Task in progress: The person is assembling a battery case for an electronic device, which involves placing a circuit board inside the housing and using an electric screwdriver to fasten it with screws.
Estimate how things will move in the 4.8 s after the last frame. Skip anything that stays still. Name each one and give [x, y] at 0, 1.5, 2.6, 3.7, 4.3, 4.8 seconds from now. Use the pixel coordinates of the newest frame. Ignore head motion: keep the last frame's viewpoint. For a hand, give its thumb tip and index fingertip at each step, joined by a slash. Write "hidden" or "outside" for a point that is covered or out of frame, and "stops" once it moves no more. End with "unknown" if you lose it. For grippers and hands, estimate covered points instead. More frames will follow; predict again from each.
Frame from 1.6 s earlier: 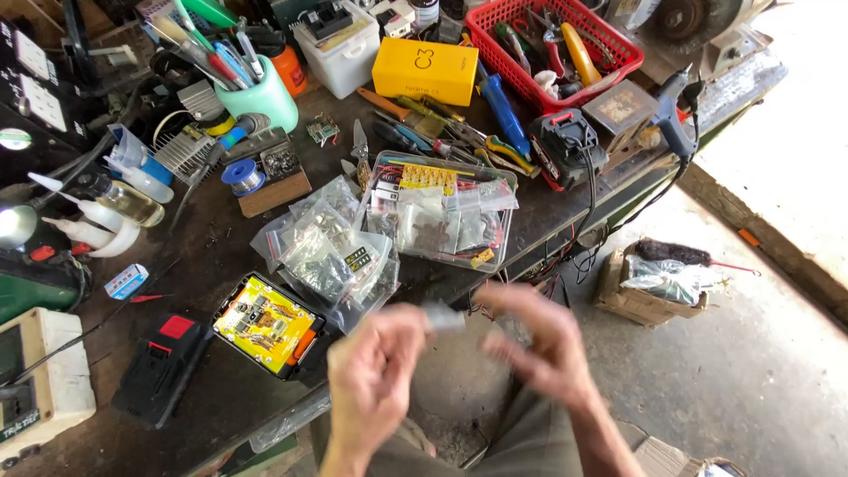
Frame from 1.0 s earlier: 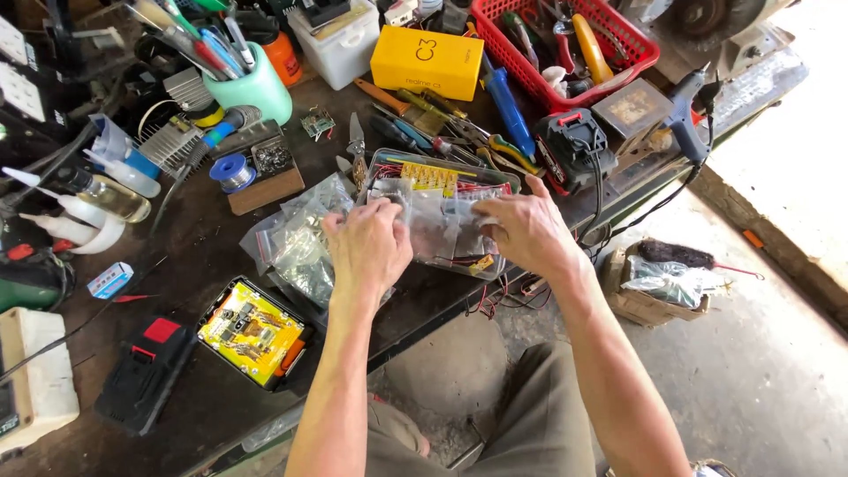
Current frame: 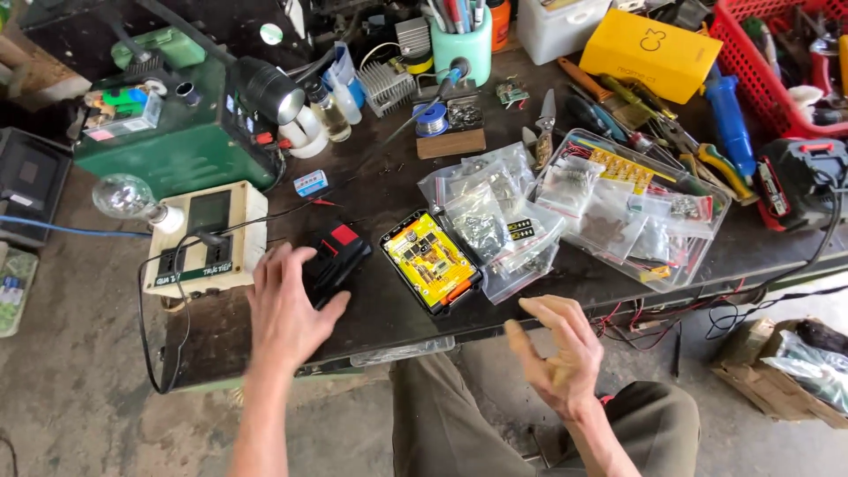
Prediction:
black battery case lid with red latch: [331, 262] [319, 257] [331, 246] [348, 245] [352, 250] [364, 254]
black battery housing with yellow circuit board: [431, 260] [361, 275] [373, 275] [372, 270] [370, 272] [375, 279]
left hand: [343, 299]/[312, 254] [319, 276]/[325, 260] [333, 252]/[327, 235] [357, 261]/[348, 233] [363, 271]/[351, 234] [378, 294]/[348, 232]
right hand: [511, 321]/[524, 303] [349, 356]/[424, 235] [371, 336]/[434, 223] [366, 329]/[435, 221] [366, 328]/[434, 222] [374, 336]/[432, 235]

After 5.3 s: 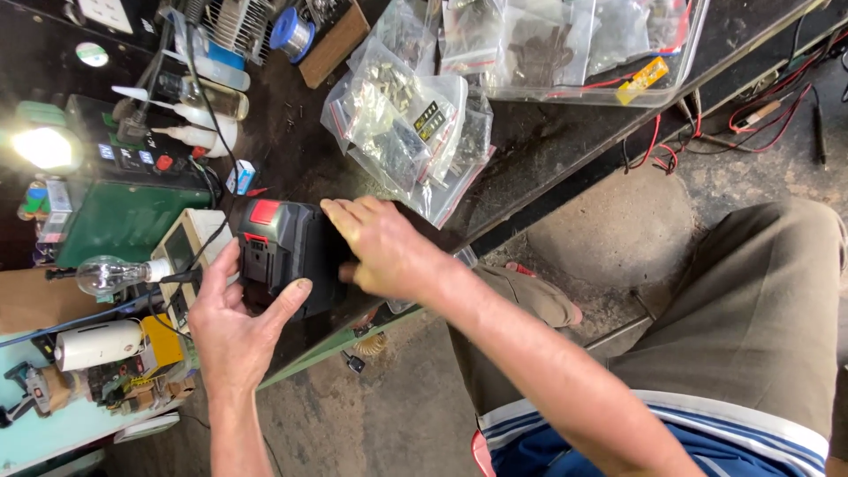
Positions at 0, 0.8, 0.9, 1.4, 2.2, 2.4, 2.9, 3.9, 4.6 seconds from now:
black battery case lid with red latch: [268, 248] [262, 257] [260, 258] [265, 253] [270, 249] [280, 254] [274, 279] [317, 251] [293, 220]
black battery housing with yellow circuit board: [315, 258] [307, 272] [305, 271] [312, 262] [311, 278] [320, 271] [323, 287] [339, 280] [320, 266]
left hand: [302, 283]/[240, 240] [309, 286]/[240, 248] [304, 289]/[240, 250] [294, 283]/[242, 246] [309, 271]/[263, 259] [332, 279]/[275, 266] [290, 328]/[254, 230] [347, 279]/[275, 241] [348, 301]/[266, 228]
right hand: [344, 275]/[327, 201] [265, 226]/[273, 208] [263, 229]/[269, 208] [297, 213]/[289, 203] [286, 266]/[266, 224] [283, 282]/[276, 234] [296, 289]/[254, 258] [357, 303]/[326, 260] [359, 307]/[309, 207]

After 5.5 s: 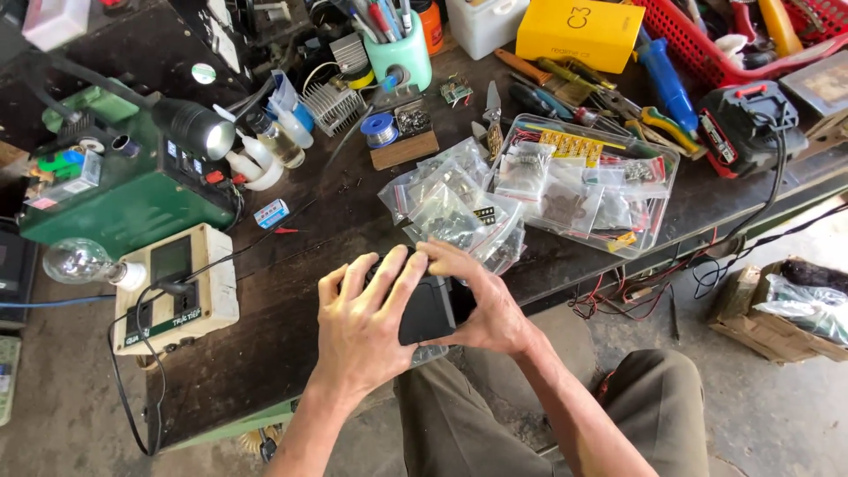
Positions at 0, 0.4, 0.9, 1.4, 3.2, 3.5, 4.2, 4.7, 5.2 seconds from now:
black battery case lid with red latch: [404, 265] [407, 267] [424, 273] [439, 380] hidden hidden [439, 421] [491, 441] [486, 438]
black battery housing with yellow circuit board: [424, 305] [431, 301] [443, 311] [468, 427] hidden hidden [459, 454] [506, 475] [498, 475]
left hand: [457, 331]/[420, 256] [424, 314]/[424, 253] [428, 324]/[426, 270] [472, 467]/[415, 393] unknown
right hand: [420, 343]/[432, 264] [428, 334]/[436, 258] [443, 369]/[453, 257] outside/[470, 359] [379, 191]/[378, 184] [387, 187]/[382, 186] [464, 400]/[466, 401] [527, 448]/[522, 451] [518, 446]/[521, 429]

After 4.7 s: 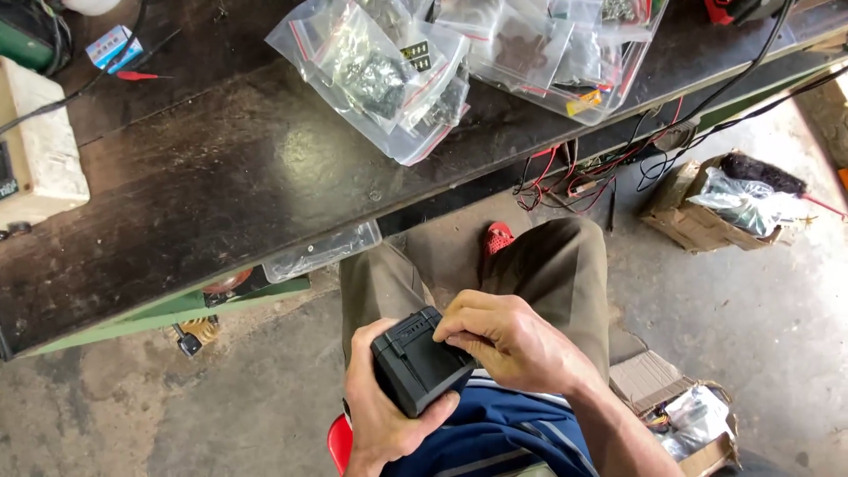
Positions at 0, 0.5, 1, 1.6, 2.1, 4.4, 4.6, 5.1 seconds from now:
black battery housing with yellow circuit board: [421, 364] [420, 365] [405, 391] [344, 380] [203, 211] hidden hidden hidden
left hand: [455, 394]/[400, 326] [443, 394]/[400, 329] [393, 384]/[396, 341] [311, 365]/[336, 313] [177, 142]/[230, 120] unknown
right hand: [445, 337]/[440, 340] [438, 335]/[442, 318] [409, 328]/[413, 325] [386, 336]/[379, 294] [241, 253]/[283, 132] outside outside outside

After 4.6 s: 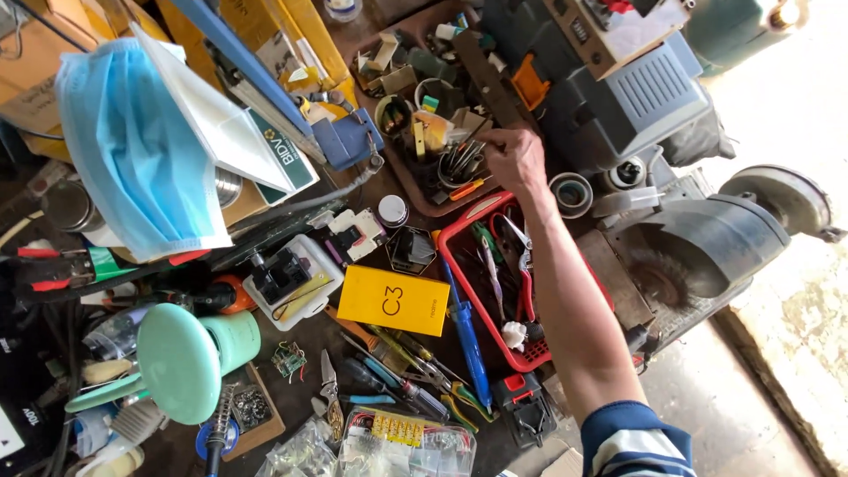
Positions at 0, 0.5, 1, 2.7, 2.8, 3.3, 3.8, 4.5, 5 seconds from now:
thin metal screwdriver bit: [477, 135] hidden hidden hidden hidden hidden outside outside outside
right hand: [484, 148]/[475, 138] [501, 129]/[498, 137] [467, 407]/[464, 421] outside outside outside outside outside outside

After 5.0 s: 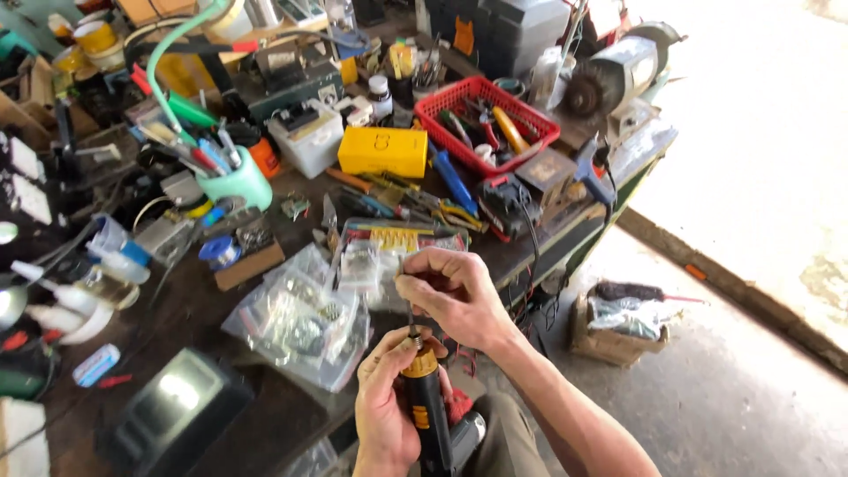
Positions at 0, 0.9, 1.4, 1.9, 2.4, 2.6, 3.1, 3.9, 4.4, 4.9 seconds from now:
black and yellow electric screwdriver: [428, 411] hidden hidden [377, 253] [398, 400] [400, 471] outside outside outside outside
thin metal screwdriver bit: [408, 285] [434, 41] [427, 67] hidden hidden hidden hidden hidden hidden hidden
right hand: [398, 282]/[403, 293] [442, 33]/[443, 29] [427, 67]/[433, 58] [455, 90]/[460, 85] [404, 463]/[412, 396] outside/[404, 455] outside outside outside outside/[366, 468]

